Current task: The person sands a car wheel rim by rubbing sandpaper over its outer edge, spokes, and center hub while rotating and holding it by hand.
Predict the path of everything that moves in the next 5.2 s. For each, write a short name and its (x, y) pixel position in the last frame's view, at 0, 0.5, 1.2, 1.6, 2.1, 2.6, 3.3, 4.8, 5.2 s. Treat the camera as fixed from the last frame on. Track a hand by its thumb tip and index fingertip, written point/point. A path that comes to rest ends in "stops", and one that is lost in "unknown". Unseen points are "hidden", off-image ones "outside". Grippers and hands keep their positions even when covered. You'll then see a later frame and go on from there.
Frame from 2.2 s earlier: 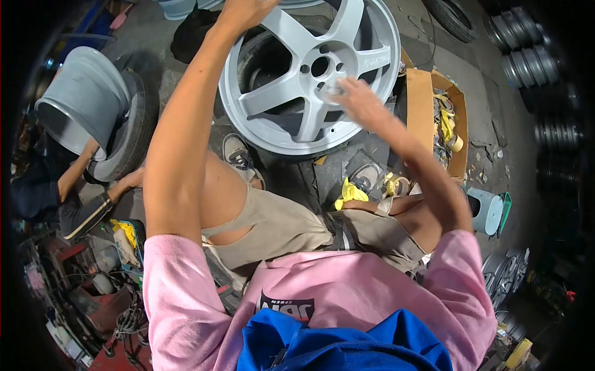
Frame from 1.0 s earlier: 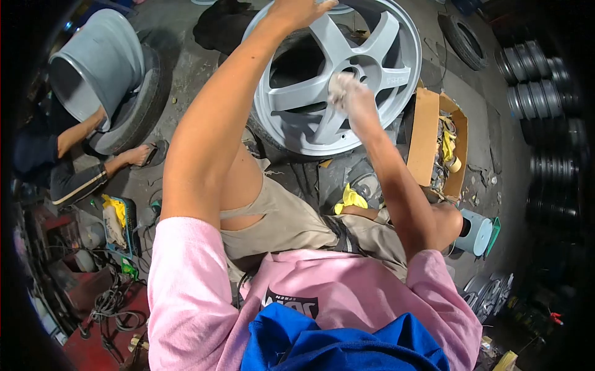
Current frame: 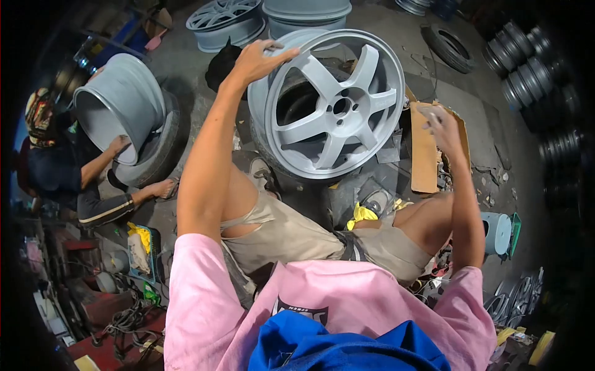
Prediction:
small piece of sandpaper: (427, 111) (421, 113) (417, 108) (418, 122) (384, 114) (283, 119) (284, 103) (366, 134) (361, 130)
left hand: (296, 55)/(278, 46) (194, 139)/(185, 142) (205, 184)/(201, 195) (217, 185)/(215, 194) (219, 139)/(223, 146) (255, 155)/(257, 165) (260, 155)/(259, 164) (324, 149)/(316, 137) (300, 106)/(304, 106)
right hand: (429, 112)/(422, 108) (428, 119)/(423, 113) (418, 111)/(414, 107) (422, 121)/(421, 123) (380, 122)/(373, 112) (281, 127)/(278, 121) (279, 115)/(275, 109) (365, 134)/(363, 127) (364, 134)/(360, 122)

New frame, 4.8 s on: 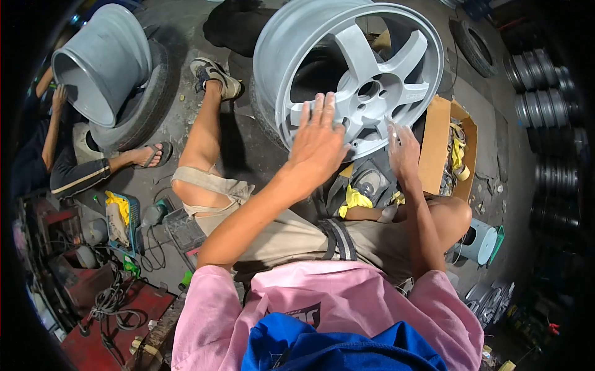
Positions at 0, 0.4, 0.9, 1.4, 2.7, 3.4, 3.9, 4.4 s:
small piece of sandpaper: (392, 130) (388, 124) (363, 98) (397, 87) (368, 121) (371, 90) (362, 103) (358, 109)
left hand: (347, 144)/(339, 125) (346, 97)/(348, 97) (294, 136)/(279, 134) (305, 153)/(290, 164) stops
right hand: (391, 129)/(389, 121) (390, 129)/(389, 114) (366, 101)/(357, 102) (414, 104)/(397, 87) (366, 122)/(366, 115) (368, 98)/(367, 88) (364, 113)/(361, 100) (364, 120)/(359, 106)

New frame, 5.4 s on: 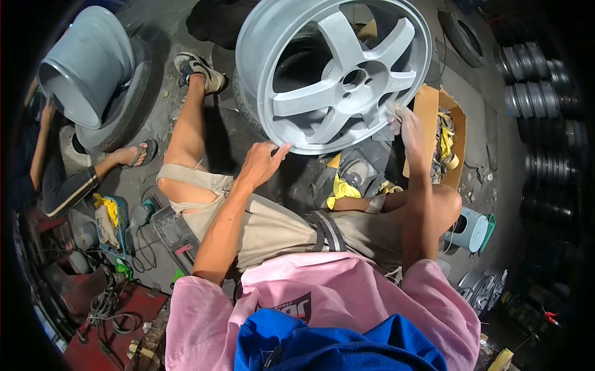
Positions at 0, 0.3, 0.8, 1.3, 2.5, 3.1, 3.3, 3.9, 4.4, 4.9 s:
light gray six-spoke wheel rim: (340, 70) (342, 73) (341, 69) (332, 40) (338, 61) (329, 62) (328, 61) (327, 62) stops
small piece of sandpaper: (395, 112) (388, 121) (383, 113) (292, 106) (368, 127) (365, 104) (364, 82) (363, 75) (346, 77) (378, 54)
left hand: (290, 146)/(277, 157) (277, 135)/(265, 148) (258, 107)/(254, 115) (244, 49)/(245, 64) (282, 93)/(273, 87) (313, 90)/(285, 84) stops
right hand: (400, 109)/(390, 106) (388, 123)/(384, 117) (381, 116)/(381, 113) (292, 121)/(294, 105) (366, 138)/(365, 127) (365, 119)/(359, 100) (365, 101)/(360, 84) (361, 88)/(359, 73) (348, 95)/(344, 77) (376, 61)/(377, 52)

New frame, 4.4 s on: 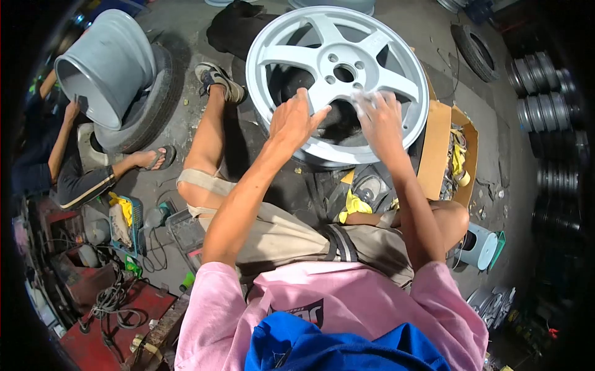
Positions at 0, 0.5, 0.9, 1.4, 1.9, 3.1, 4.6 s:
small piece of sandpaper: (361, 96) (392, 73) (414, 83) (441, 119) (419, 134) (381, 147) (335, 138)
left hand: (328, 109)/(302, 102) (328, 109)/(302, 101) (329, 107)/(303, 99) (327, 103)/(309, 90) (350, 162)/(345, 150) (249, 67)/(241, 66) (261, 49)/(252, 57)
right hand: (362, 114)/(358, 96) (389, 80)/(391, 71) (408, 86)/(411, 79) (444, 125)/(443, 120) (421, 144)/(417, 132) (386, 151)/(381, 145) (339, 144)/(333, 142)

